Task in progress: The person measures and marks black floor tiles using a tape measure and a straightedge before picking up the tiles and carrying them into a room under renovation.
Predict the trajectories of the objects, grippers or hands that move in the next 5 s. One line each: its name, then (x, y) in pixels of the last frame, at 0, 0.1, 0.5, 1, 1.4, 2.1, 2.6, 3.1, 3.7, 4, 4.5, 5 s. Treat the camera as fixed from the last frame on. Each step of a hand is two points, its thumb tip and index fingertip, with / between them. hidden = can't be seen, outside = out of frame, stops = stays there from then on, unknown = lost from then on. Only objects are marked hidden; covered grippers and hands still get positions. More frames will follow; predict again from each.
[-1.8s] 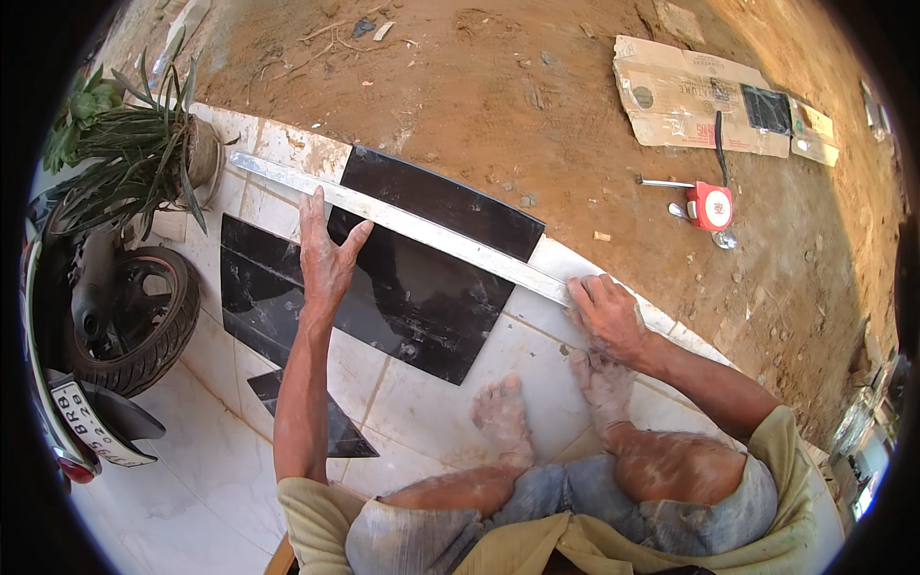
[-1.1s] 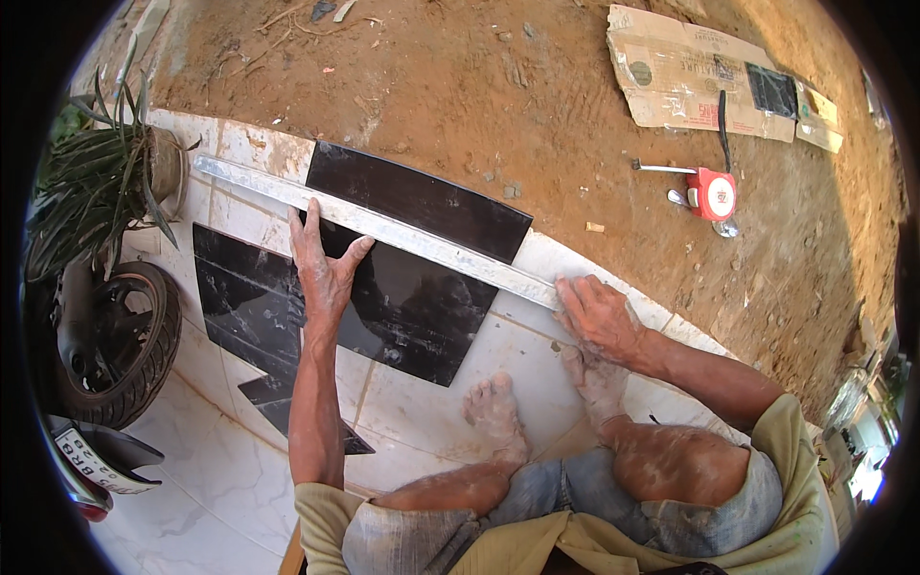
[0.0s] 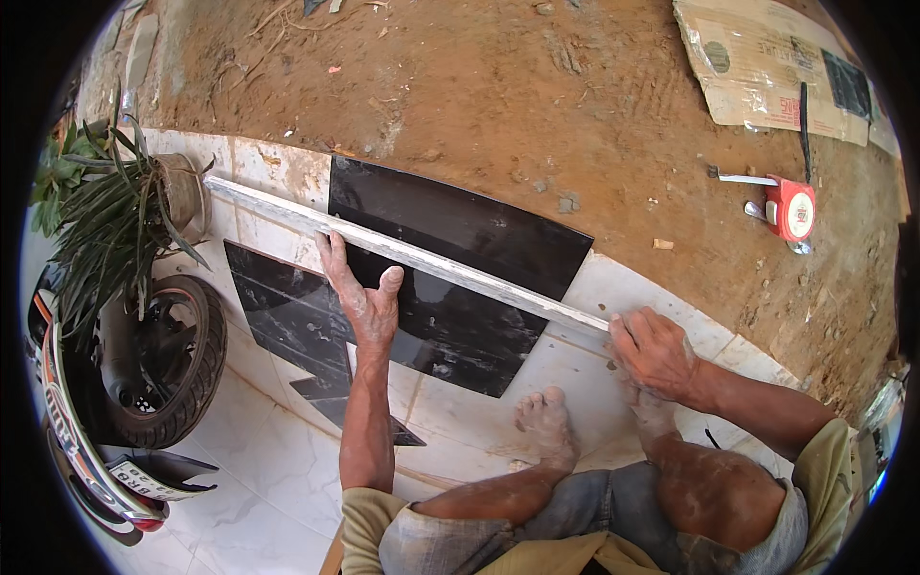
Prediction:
long aluminum straightedge: (503, 292) (502, 291) (514, 289) (506, 281) (497, 278) (503, 279) (523, 292) (521, 292) (518, 291) (525, 287) (524, 283) (524, 277)
red tape measure: (791, 210) (791, 210) (791, 210) (791, 210) (791, 210) (791, 210) (791, 210) (791, 210) (791, 210) (788, 203) (764, 169) (633, 174)
left hand: (409, 271)/(334, 233) (409, 270)/(335, 233) (409, 257)/(341, 227) (420, 259)/(343, 224) (322, 216)/(289, 216) (323, 213)/(288, 214) (377, 241)/(324, 223) (380, 241)/(325, 220) (368, 245)/(315, 226) (374, 237)/(315, 218) (405, 256)/(331, 223) (422, 259)/(345, 223)
right hand: (627, 351)/(618, 321) (625, 351)/(618, 322) (629, 343)/(622, 306) (628, 340)/(619, 303) (630, 339)/(621, 300) (631, 344)/(620, 302) (627, 343)/(620, 303) (622, 344)/(616, 305) (722, 257)/(753, 201) (759, 213)/(794, 164) (759, 195)/(771, 141) (645, 207)/(627, 143)

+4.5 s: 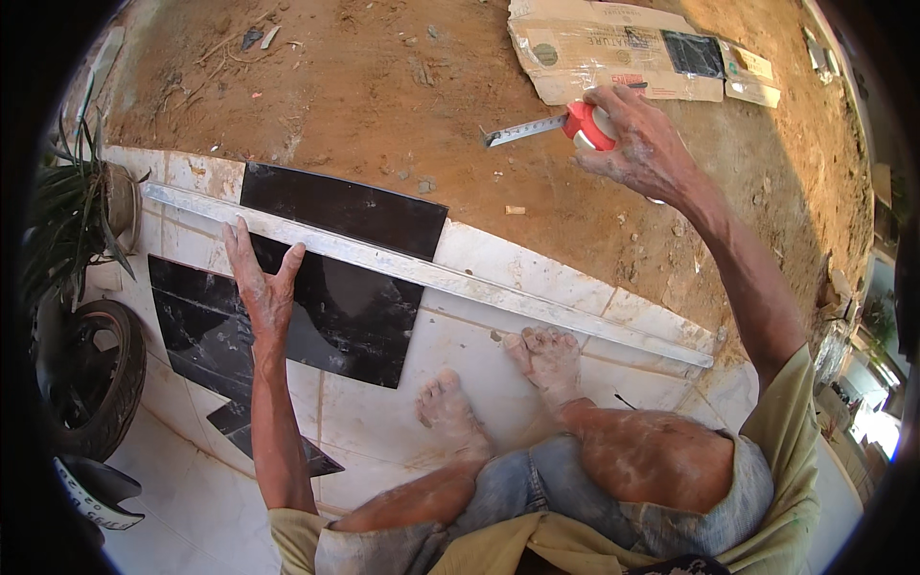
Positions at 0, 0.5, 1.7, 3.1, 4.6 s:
red tape measure: (591, 126) (478, 154) (456, 175) (447, 165) (454, 171)
left hand: (300, 246)/(241, 218) (315, 253)/(252, 221) (335, 259)/(275, 210) (340, 270)/(297, 221) (344, 272)/(301, 223)
right hand: (590, 148)/(595, 105) (492, 178)/(471, 130) (478, 196)/(446, 164) (456, 196)/(437, 168) (479, 206)/(441, 168)

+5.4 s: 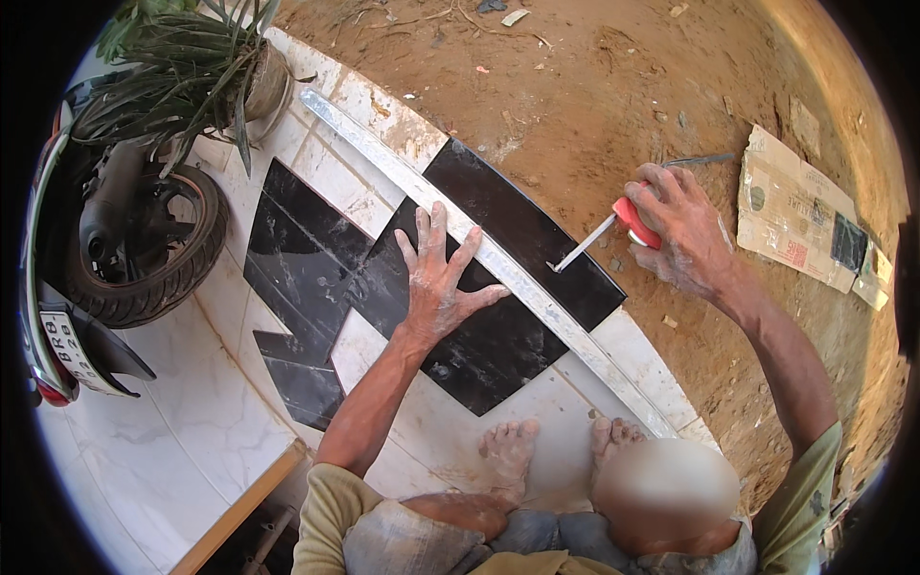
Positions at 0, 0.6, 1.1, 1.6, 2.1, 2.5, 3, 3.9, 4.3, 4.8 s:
red tape measure: (640, 221) (562, 152) (564, 145) (508, 119) (488, 117) (487, 117) (486, 119) (485, 120) (481, 120) (523, 120)
left hand: (503, 291)/(481, 229) (509, 291)/(483, 237) (507, 297)/(510, 278) (531, 313)/(515, 278) (533, 315)/(519, 275) (534, 315)/(530, 278) (534, 316)/(532, 281) unknown
right hand: (646, 245)/(632, 194) (570, 175)/(550, 131) (571, 170)/(555, 123) (520, 149)/(500, 105) (506, 143)/(483, 104) (504, 141)/(479, 105) (499, 128)/(482, 105) (502, 144)/(480, 106) (496, 144)/(477, 108) (535, 147)/(516, 100)

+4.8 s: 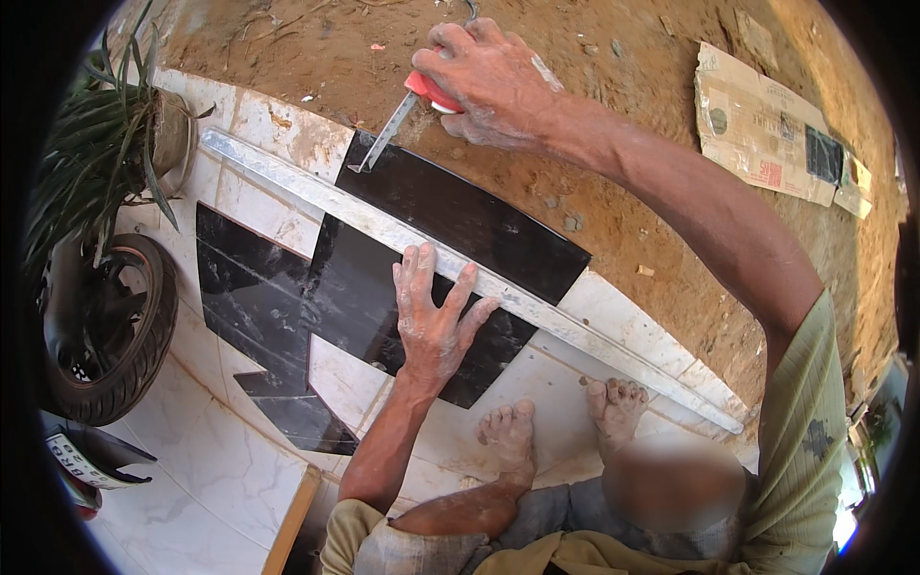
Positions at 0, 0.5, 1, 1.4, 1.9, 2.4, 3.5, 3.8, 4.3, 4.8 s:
red tape measure: (436, 88) (516, 93) (393, 103) (393, 95) (392, 90) (627, 222) (597, 205) stops
left hand: (489, 301)/(473, 268) (492, 296)/(460, 267) (495, 299)/(463, 271) (494, 299)/(466, 269) (490, 301)/(461, 270) (471, 297)/(454, 269) (459, 291)/(447, 267) (459, 291)/(447, 266) (464, 296)/(448, 267) (466, 295)/(447, 267)
right hand: (456, 114)/(423, 67) (526, 117)/(505, 66) (407, 106)/(385, 85) (409, 115)/(383, 83) (413, 114)/(390, 84) (626, 239)/(621, 199) (596, 235)/(594, 215) stops

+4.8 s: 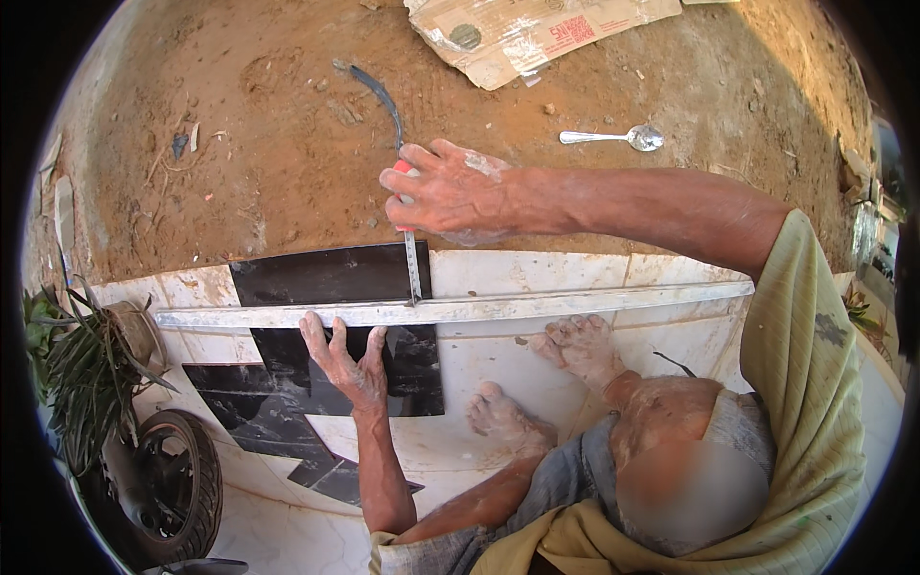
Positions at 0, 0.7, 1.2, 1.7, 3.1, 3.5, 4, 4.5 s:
red tape measure: (407, 198) (412, 195) (412, 194) (410, 196) (411, 193) (413, 191) (342, 182) (240, 222)
left hand: (379, 329)/(343, 319) (395, 324)/(344, 315) (396, 324)/(344, 315) (397, 325)/(344, 315) (398, 324)/(343, 315) (400, 325)/(343, 316) (394, 314)/(347, 312) (404, 315)/(352, 312)
right hand: (431, 219)/(411, 207) (433, 219)/(413, 207) (433, 215)/(412, 205) (439, 214)/(412, 206) (431, 214)/(411, 204) (436, 214)/(410, 204) (374, 187)/(314, 181) (266, 222)/(223, 220)

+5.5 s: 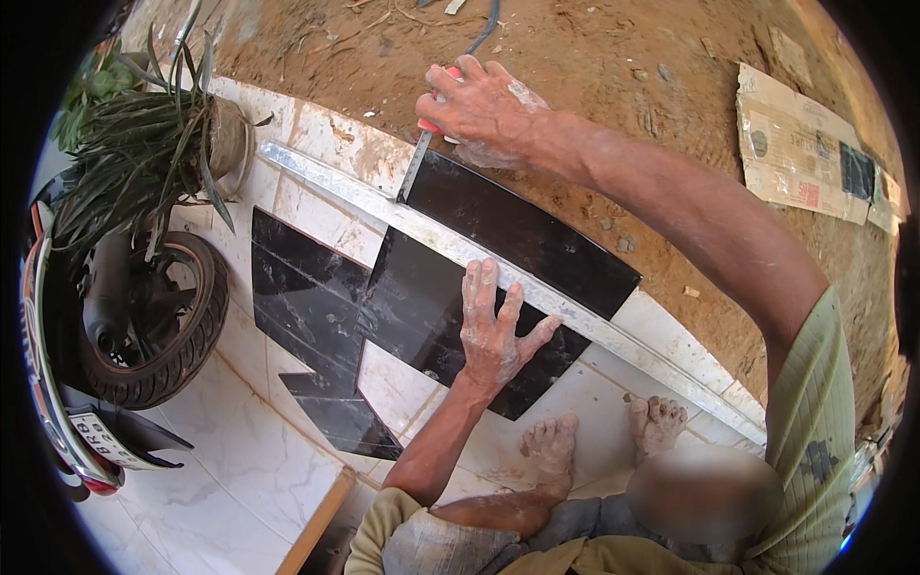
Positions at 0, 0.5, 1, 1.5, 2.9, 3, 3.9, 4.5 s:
red tape measure: (441, 112) (444, 111) (451, 121) (457, 119) (562, 77) (569, 81) (586, 99) (586, 99)
right hand: (438, 126)/(435, 109) (452, 127)/(438, 108) (466, 132)/(441, 106) (481, 139)/(443, 104) (565, 98)/(568, 51) (569, 101)/(572, 58) (569, 230)/(579, 174) (594, 322)/(622, 306)

